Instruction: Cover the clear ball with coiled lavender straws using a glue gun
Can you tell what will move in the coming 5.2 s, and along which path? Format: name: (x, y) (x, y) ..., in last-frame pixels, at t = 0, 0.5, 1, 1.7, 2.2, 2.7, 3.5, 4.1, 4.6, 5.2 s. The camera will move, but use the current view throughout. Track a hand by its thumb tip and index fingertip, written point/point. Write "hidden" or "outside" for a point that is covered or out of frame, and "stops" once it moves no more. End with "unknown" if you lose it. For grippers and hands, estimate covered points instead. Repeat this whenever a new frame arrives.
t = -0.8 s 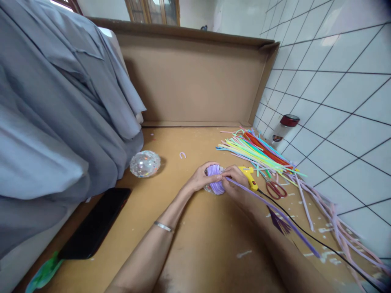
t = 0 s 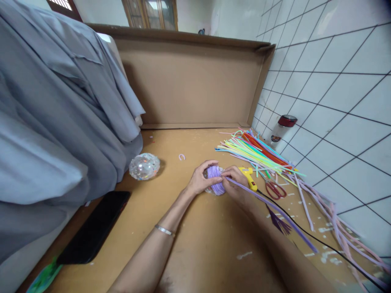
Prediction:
long lavender straw: (272, 203) (270, 206) (267, 209) (274, 205) (272, 221) (271, 221) (272, 211) (269, 210) (278, 200) (281, 192)
left hand: (223, 180)/(218, 164) (222, 178)/(218, 168) (221, 183)/(222, 172) (221, 189)/(221, 176) (223, 190)/(224, 178) (222, 190)/(221, 177) (221, 186)/(221, 174) (222, 184)/(220, 172) (222, 185)/(221, 172) (222, 186)/(219, 165)
right hand: (224, 178)/(221, 178) (224, 176)/(221, 177) (224, 177)/(220, 176) (228, 174)/(222, 168) (227, 176)/(219, 171) (227, 176)/(219, 172) (224, 174)/(217, 169) (223, 179)/(221, 170) (224, 176)/(225, 180) (224, 176)/(225, 181)

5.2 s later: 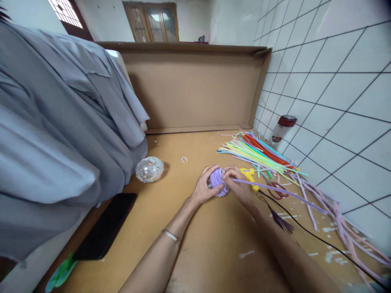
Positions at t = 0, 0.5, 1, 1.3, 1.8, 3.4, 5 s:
long lavender straw: (280, 190) (279, 183) (279, 180) (278, 179) (278, 179) (256, 172) (261, 177)
yellow glue gun: (249, 176) (249, 176) (249, 176) (249, 176) (249, 176) (237, 166) (237, 166)
left hand: (223, 186)/(220, 166) (223, 187)/(223, 172) (223, 187)/(223, 172) (223, 187)/(223, 173) (227, 199)/(222, 172) (218, 182)/(211, 166) (220, 184)/(213, 168)
right hand: (225, 176)/(226, 181) (225, 177)/(226, 181) (226, 175)/(227, 179) (225, 176)/(226, 180) (225, 175)/(227, 181) (236, 170)/(238, 165) (233, 171)/(239, 166)

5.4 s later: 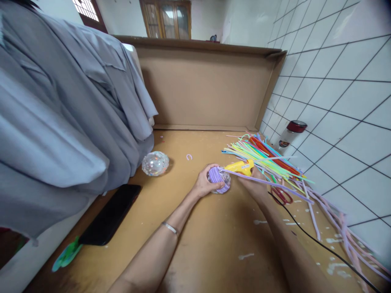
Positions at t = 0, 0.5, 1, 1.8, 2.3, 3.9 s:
long lavender straw: (267, 182) (267, 187) (267, 189) (268, 191) (268, 183) (267, 192)

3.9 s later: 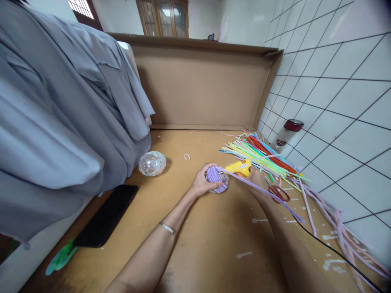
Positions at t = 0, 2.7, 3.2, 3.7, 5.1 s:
long lavender straw: (264, 190) (265, 188) (265, 187) (263, 180) (264, 196)
yellow glue gun: (240, 168) (241, 169) (240, 168) (243, 170) (249, 178)
right hand: (238, 175)/(244, 172) (239, 176)/(245, 173) (238, 175)/(244, 173) (242, 173)/(248, 173) (228, 175)/(224, 173)

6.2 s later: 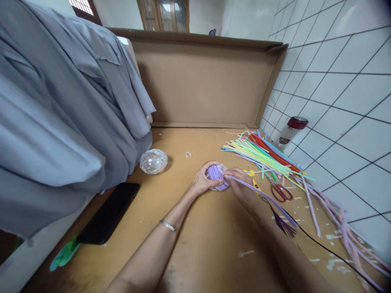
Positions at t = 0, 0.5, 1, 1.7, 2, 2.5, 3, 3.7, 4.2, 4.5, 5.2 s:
long lavender straw: (264, 195) (263, 195) (262, 195) (262, 195) (262, 194) (260, 193) (261, 192) (266, 185) (261, 190) stops
left hand: (223, 182)/(219, 165) (223, 182)/(219, 166) (223, 182)/(219, 166) (223, 182)/(219, 165) (223, 180)/(217, 161) (222, 180)/(218, 164) (223, 181)/(219, 164) (222, 180)/(219, 165) (221, 178)/(219, 166) (215, 168)/(219, 166) (217, 169)/(219, 165)

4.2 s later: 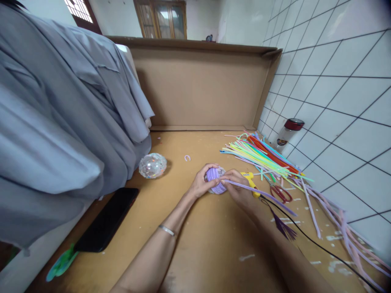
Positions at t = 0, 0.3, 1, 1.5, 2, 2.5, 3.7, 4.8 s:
long lavender straw: (260, 192) (260, 192) (260, 193) (259, 194) (262, 187) (259, 191) (254, 208) (252, 214)
left hand: (220, 181)/(218, 169) (214, 171)/(218, 169) stops
right hand: (224, 181)/(219, 181) (224, 181)/(217, 181) (224, 182)/(217, 182) (224, 182)/(217, 181) (223, 181)/(220, 181) (223, 182)/(221, 183) (223, 182)/(220, 182) (222, 173)/(214, 171)

